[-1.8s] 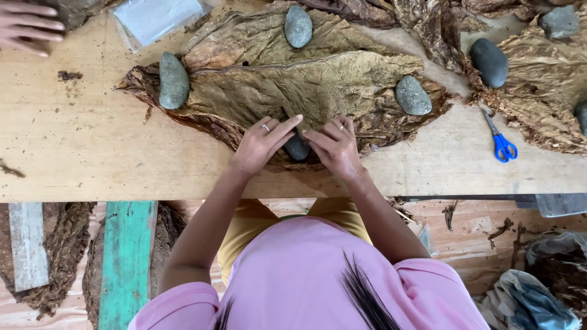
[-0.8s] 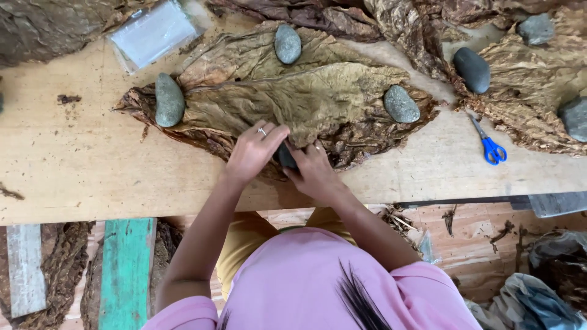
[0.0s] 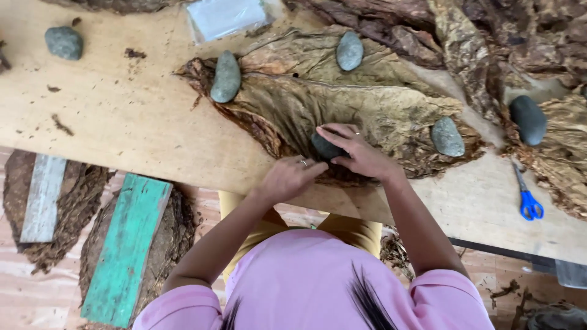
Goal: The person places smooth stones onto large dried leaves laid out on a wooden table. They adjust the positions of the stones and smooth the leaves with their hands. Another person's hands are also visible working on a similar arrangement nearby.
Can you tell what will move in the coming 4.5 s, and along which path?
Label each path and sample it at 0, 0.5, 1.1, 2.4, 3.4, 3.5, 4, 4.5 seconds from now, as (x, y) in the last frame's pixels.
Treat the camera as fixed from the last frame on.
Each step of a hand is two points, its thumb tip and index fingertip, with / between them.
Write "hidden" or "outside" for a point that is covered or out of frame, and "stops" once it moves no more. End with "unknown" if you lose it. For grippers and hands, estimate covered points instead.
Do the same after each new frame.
broad olive-tan dried leaf: (335, 103) (332, 107) (332, 104) (319, 98) (332, 104) (339, 103) stops
left hand: (314, 170)/(321, 166) (256, 116)/(260, 116) (242, 131)/(247, 133) (301, 105)/(296, 81) (303, 112)/(295, 83) (305, 116)/(298, 80) (304, 125)/(300, 83) (312, 124)/(311, 85)
right hand: (330, 160)/(316, 131) (289, 149)/(294, 139) (276, 158)/(277, 160) (275, 25)/(273, 25) (281, 61)/(281, 50) (296, 72)/(293, 53) (370, 119)/(388, 95) (449, 118)/(461, 101)

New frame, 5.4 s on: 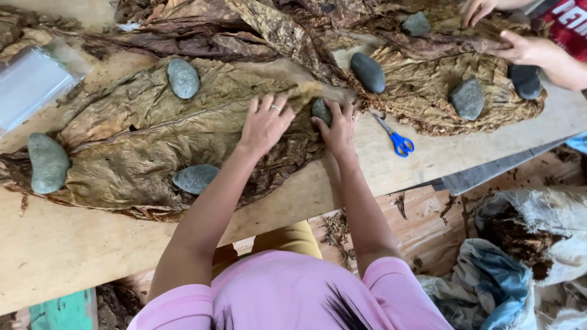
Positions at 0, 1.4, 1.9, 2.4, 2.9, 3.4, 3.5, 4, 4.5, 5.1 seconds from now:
dark grey oval stone: (196, 179) (196, 179) (182, 183) (265, 132) (290, 134) (206, 160) (206, 165) (205, 173) (203, 186) (211, 178)
speckled grey-green stone: (322, 112) (291, 103) stops
broad olive-tan dried leaf: (183, 128) (179, 133) (179, 133) (171, 135) (171, 134) (175, 137) (172, 139) (177, 140) (171, 136) (171, 136)
left hand: (291, 116)/(286, 111) (247, 177)/(255, 168) (141, 190)/(148, 179) (227, 181)/(225, 166) (218, 177)/(221, 175) (233, 211)/(235, 204) (232, 220)/(233, 208) (160, 215)/(163, 204) (205, 238)/(194, 200) (197, 227)/(199, 205)
right hand: (313, 122)/(326, 102) (285, 116)/(291, 93) (185, 198)/(178, 166) (280, 114)/(258, 109) (310, 126)/(286, 121) (205, 174)/(207, 141) (206, 180)/(205, 147) (217, 186)/(202, 157) (214, 202)/(203, 166) (291, 88)/(308, 84)

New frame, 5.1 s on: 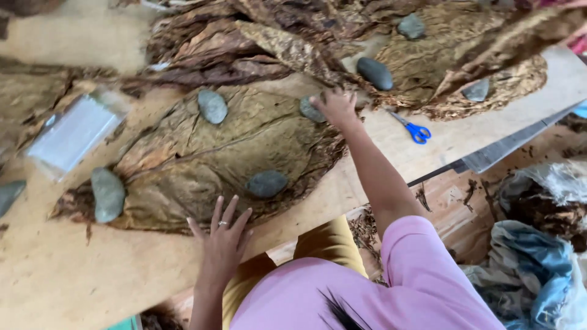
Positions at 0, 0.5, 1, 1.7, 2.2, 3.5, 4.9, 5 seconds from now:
mottled reddish-brown dried leaf: (289, 50) (289, 50) (289, 50) (263, 42) (243, 27) (236, 69) (218, 103) (220, 104)
left hand: (252, 231)/(251, 210) (297, 203)/(299, 178) (291, 191)/(298, 180) (286, 202)/(282, 170) (271, 183)/(268, 150) (155, 63)/(146, 38) (148, 127)/(141, 124) (147, 127)/(138, 122)
right hand: (312, 97)/(325, 91) (298, 104)/(328, 97) (298, 104)/(319, 104) (262, 60)/(273, 32) outside/(283, 4) (320, 76)/(313, 66) (281, 106)/(285, 91) (284, 101)/(286, 94)

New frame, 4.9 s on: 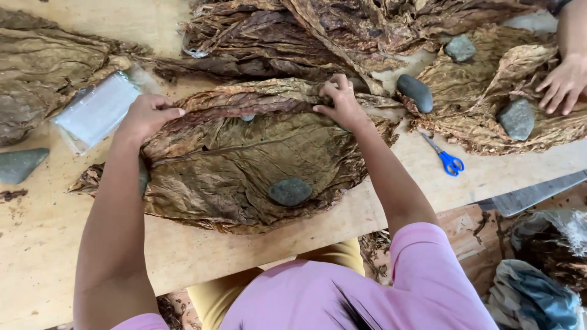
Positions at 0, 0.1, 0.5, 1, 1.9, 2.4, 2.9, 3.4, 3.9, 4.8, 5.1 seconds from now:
mottled reddish-brown dried leaf: (252, 97) (253, 98) (262, 76) (252, 55) (273, 153) (284, 155) (287, 155) (283, 157) (284, 154) (282, 154) (277, 155)
left hand: (179, 111)/(172, 105) (178, 110)/(170, 103) (156, 80)/(156, 83) (94, 34)/(89, 22) (180, 187)/(170, 185) (174, 201)/(152, 178) (179, 214)/(149, 175) (187, 214)/(139, 177) (187, 215)/(143, 174) (152, 208)/(106, 166) (155, 208)/(102, 171)
right hand: (315, 110)/(322, 94) (319, 105)/(322, 97) (372, 46)/(364, 48) unknown

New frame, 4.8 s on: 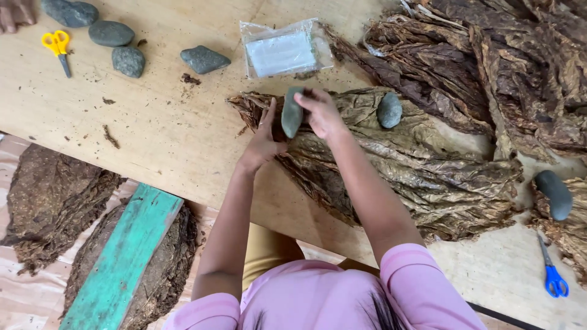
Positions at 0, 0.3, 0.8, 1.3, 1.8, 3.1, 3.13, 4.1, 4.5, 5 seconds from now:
elongated grey-green stone: (293, 112) (281, 115) (274, 100) (281, 113) stops
blue-grey oval stone: (389, 110) (389, 110) (389, 110) (389, 110) (397, 98) (399, 157) (401, 156) (400, 103) (397, 100) (400, 111)
mottled reddish-brown dried leaf: (399, 170) (393, 168) (390, 162) (390, 162) (396, 158) (396, 155) (396, 154) (382, 154) (371, 156) (412, 152)
left hand: (287, 148)/(275, 96) (288, 149)/(271, 98) (279, 154)/(284, 127) (319, 150)/(330, 139) (380, 138)/(379, 132) (397, 94)/(397, 97) (398, 95)/(397, 97) (372, 90)/(369, 87) (357, 84)/(357, 79) (384, 166)/(393, 162)
right hand: (293, 93)/(295, 89) (277, 99)/(284, 95) (267, 101)/(278, 86) (384, 108)/(378, 107) (382, 106)/(403, 98) (391, 167)/(403, 147) (391, 166)/(404, 145) (389, 109)/(409, 101) (385, 108)/(405, 102) (425, 142)/(431, 135)

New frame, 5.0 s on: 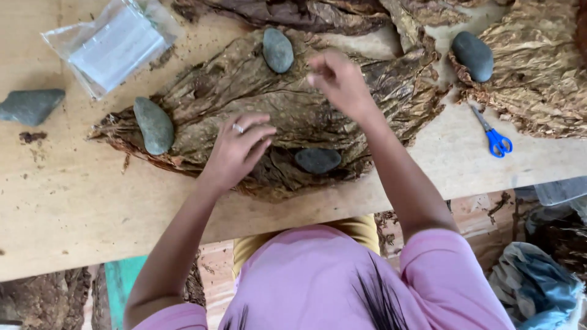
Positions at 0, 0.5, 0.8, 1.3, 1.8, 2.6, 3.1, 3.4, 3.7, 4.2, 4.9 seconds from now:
dark grey oval stone: (317, 160) (309, 162) (353, 141) (307, 153) (300, 174) (306, 168) stops
mottled reddish-brown dried leaf: (289, 108) (290, 107) (288, 113) (282, 123) (279, 126) (287, 126) (293, 122) (289, 115) (284, 112) (288, 112) (295, 120)
left hand: (269, 138)/(274, 130) (285, 151)/(290, 141) (293, 158)/(296, 155) (292, 198)/(297, 194) (235, 186)/(230, 173) (186, 184)/(188, 170) (289, 158)/(295, 140) (346, 163)/(348, 154) (352, 160)/(348, 158) (372, 147)/(365, 145) (398, 42)/(353, 57)
right hand: (309, 82)/(309, 72) (307, 181)/(308, 147) (350, 157)/(354, 129) (303, 173)/(298, 139) (301, 190)/(289, 160) (260, 200)/(253, 190) (262, 221)/(255, 202) (371, 159)/(366, 150) (399, 110)/(401, 111) (431, 91)/(448, 92) (389, 89)/(396, 67)

